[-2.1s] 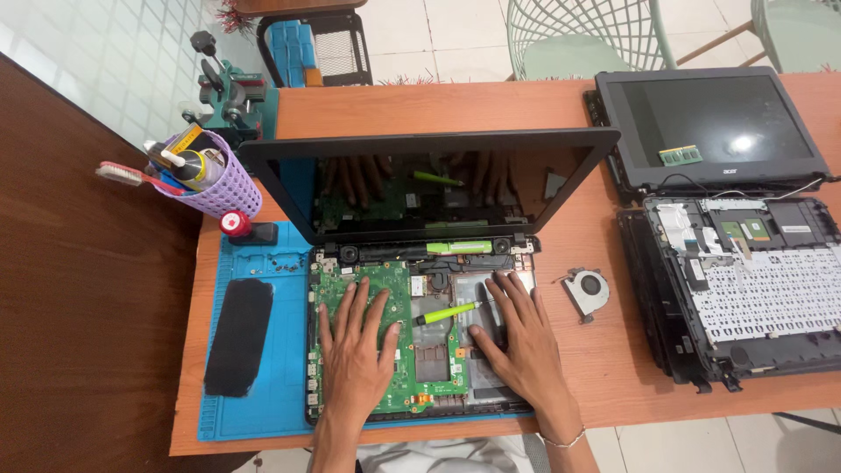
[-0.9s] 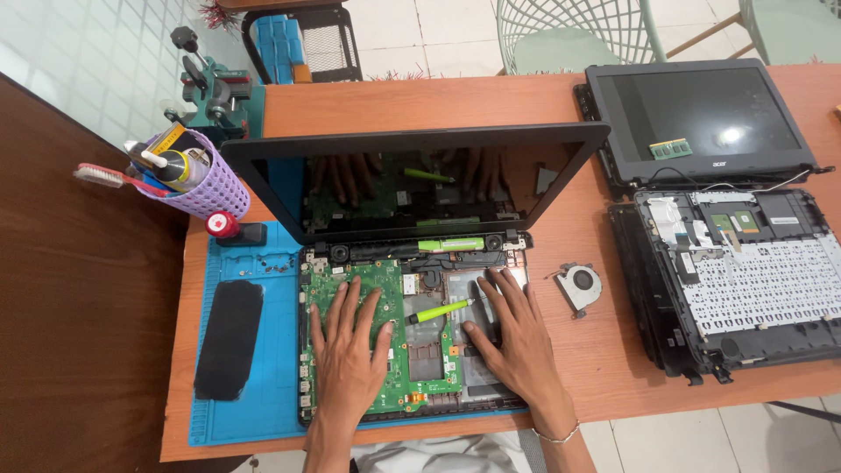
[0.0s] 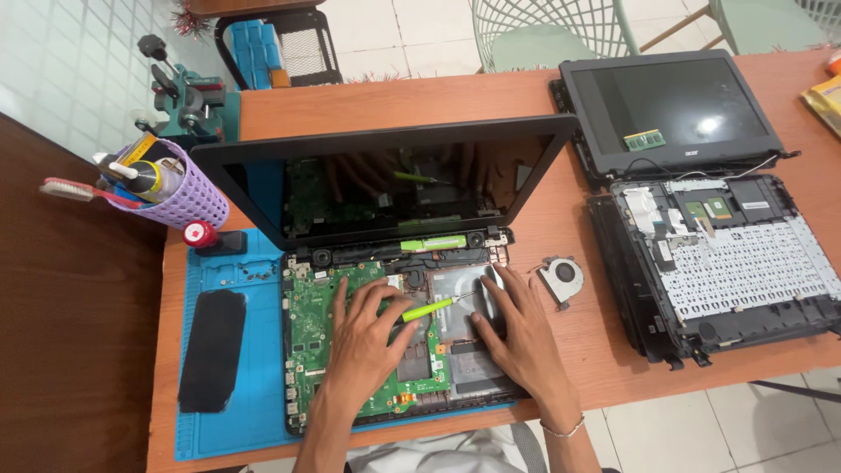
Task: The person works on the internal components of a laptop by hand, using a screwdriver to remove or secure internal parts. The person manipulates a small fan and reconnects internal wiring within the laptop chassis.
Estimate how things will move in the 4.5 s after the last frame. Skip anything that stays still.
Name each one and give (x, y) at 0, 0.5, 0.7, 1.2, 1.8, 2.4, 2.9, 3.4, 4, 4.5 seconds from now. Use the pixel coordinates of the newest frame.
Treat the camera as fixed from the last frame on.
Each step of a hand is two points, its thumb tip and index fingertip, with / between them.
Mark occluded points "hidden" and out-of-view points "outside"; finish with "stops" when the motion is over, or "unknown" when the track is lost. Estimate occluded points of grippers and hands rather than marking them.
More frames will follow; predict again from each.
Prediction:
green-handled screwdriver: (428, 309) (426, 307) (426, 304) (433, 269) (495, 220) (502, 216) (506, 222) (503, 223) stops
small silver cooling fan: (562, 277) (562, 277) (562, 277) (562, 277) (562, 277) (561, 272) (545, 259) (542, 250) (541, 237) (541, 228)
left hand: (416, 328)/(410, 306) (414, 326)/(407, 311) (413, 319)/(405, 309) (436, 277)/(425, 261) (498, 228)/(493, 216) (499, 225)/(496, 210) (498, 227)/(493, 213) stops
right hand: (475, 318)/(485, 279) (477, 319)/(489, 280) (478, 318)/(490, 279) (506, 285)/(519, 250) (499, 260)/(515, 221) (543, 279)/(575, 244) (548, 269)/(565, 234) (534, 263)/(572, 229) (527, 251)/(570, 218) (525, 242)/(569, 211)

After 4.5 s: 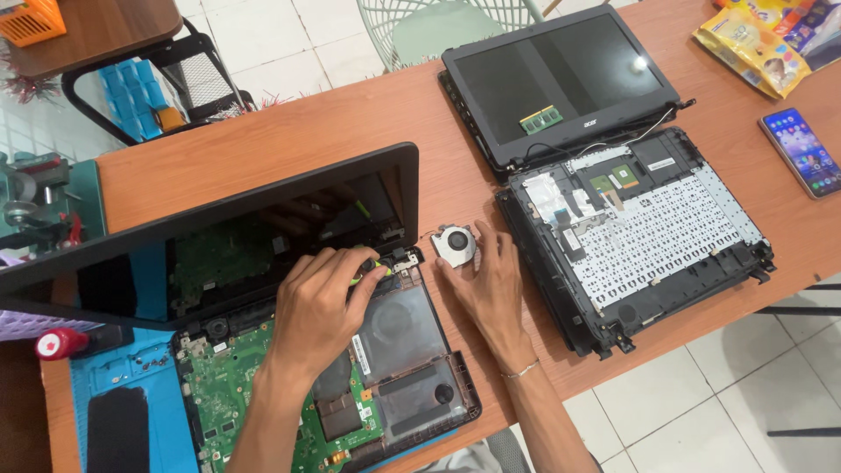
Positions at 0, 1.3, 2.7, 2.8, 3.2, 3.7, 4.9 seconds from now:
green-handled screwdriver: (381, 267) hidden hidden hidden hidden hidden (315, 308)
left hand: (380, 272)/(370, 258) (411, 264)/(394, 261) (394, 289)/(407, 264) (398, 278)/(407, 258) (391, 268)/(393, 259) (391, 275)/(394, 261) (319, 313)/(312, 302)
right hand: (440, 263)/(478, 222) (424, 299)/(416, 281) (426, 301)/(419, 285) (426, 300)/(418, 286) (425, 300)/(417, 282) (425, 301)/(416, 282) (413, 310)/(407, 292)

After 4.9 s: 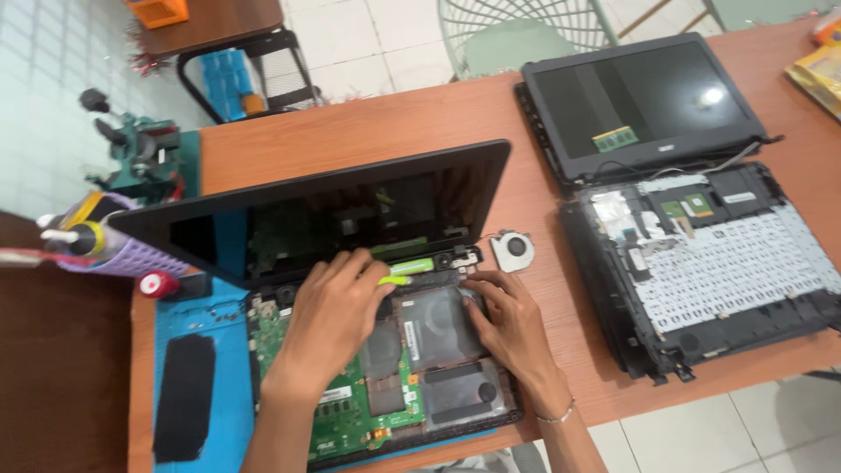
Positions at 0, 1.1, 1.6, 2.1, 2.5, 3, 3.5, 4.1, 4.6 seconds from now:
green-handled screwdriver: (394, 280) (250, 373) (242, 379) (228, 395) (247, 392) (235, 374) (213, 400) stops
left hand: (388, 289)/(383, 278) (228, 385)/(225, 377) (222, 395)/(220, 387) (207, 406)/(206, 404) (237, 405)/(229, 413) (240, 382)/(236, 401) (354, 316)/(346, 303) (454, 292)/(441, 278) (445, 285)/(445, 280)
right hand: (469, 302)/(465, 284) (296, 360)/(281, 336) (281, 360)/(270, 339) (289, 352)/(276, 329) (361, 329)/(358, 307) (423, 314)/(429, 308) (475, 244)/(488, 216) (478, 226)/(469, 230) (477, 218)/(475, 236)

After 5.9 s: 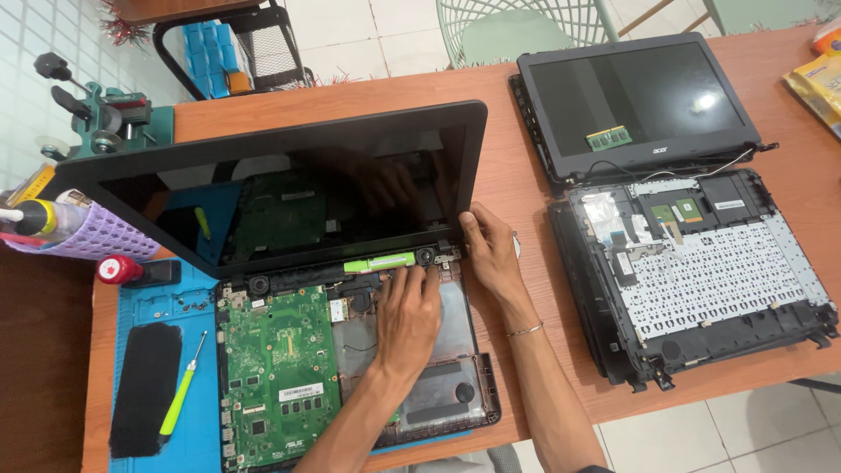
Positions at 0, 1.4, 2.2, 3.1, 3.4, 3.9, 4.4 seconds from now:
left hand: (428, 296)/(431, 271) (429, 275)/(425, 269) (432, 284)/(430, 280) stops
right hand: (463, 210)/(463, 232) (462, 213)/(458, 227) (456, 225)/(453, 217) (455, 228)/(454, 213) (454, 232)/(454, 215) (455, 232)/(453, 213) (453, 243)/(454, 215)

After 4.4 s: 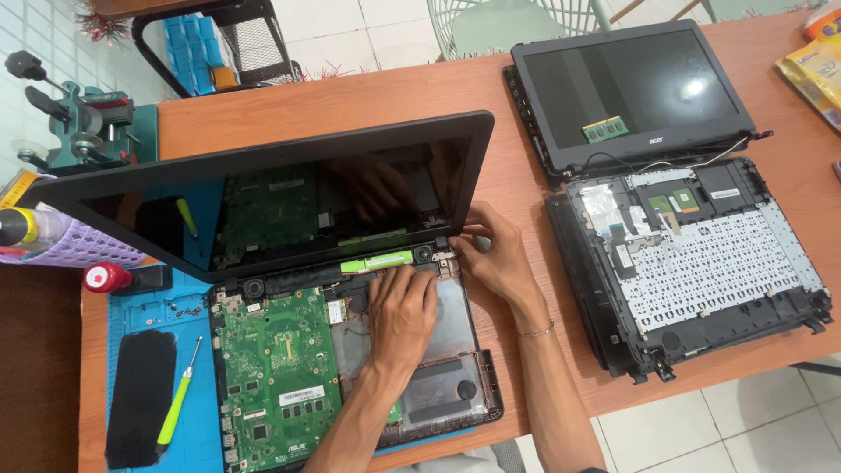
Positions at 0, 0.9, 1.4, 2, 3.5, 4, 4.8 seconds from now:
left hand: (432, 283)/(431, 277) (431, 283)/(430, 274) (430, 283)/(430, 270) (416, 290)/(425, 272) (389, 301)/(403, 276) (390, 301)/(402, 287) (362, 308)/(374, 294)
right hand: (453, 239)/(453, 212) (461, 296)/(445, 276) (463, 296)/(445, 275) (467, 296)/(447, 280) (466, 301)/(429, 282) (460, 306)/(422, 286) (441, 312)/(406, 291)

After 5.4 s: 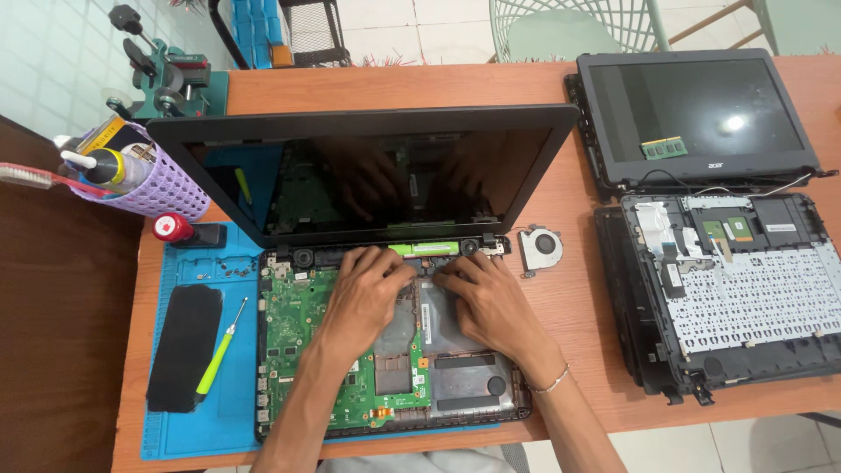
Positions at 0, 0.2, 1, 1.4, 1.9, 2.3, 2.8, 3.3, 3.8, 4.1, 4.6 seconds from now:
left hand: (388, 288)/(410, 274) (390, 288)/(410, 273) (395, 285)/(411, 270) (385, 300)/(410, 279) (390, 288)/(407, 275) (388, 301)/(408, 282) (393, 297)/(401, 280) (396, 304)/(410, 281) (398, 306)/(404, 288) (380, 324)/(397, 305) (386, 318)/(400, 300)
right hand: (467, 302)/(437, 279) (465, 298)/(437, 280) (465, 300)/(433, 280) (466, 301)/(432, 280) (464, 303)/(428, 281) (462, 304)/(425, 280) (462, 307)/(418, 284) (462, 307)/(425, 285) (464, 308)/(418, 283) (462, 307)/(418, 284) (464, 310)/(423, 295)

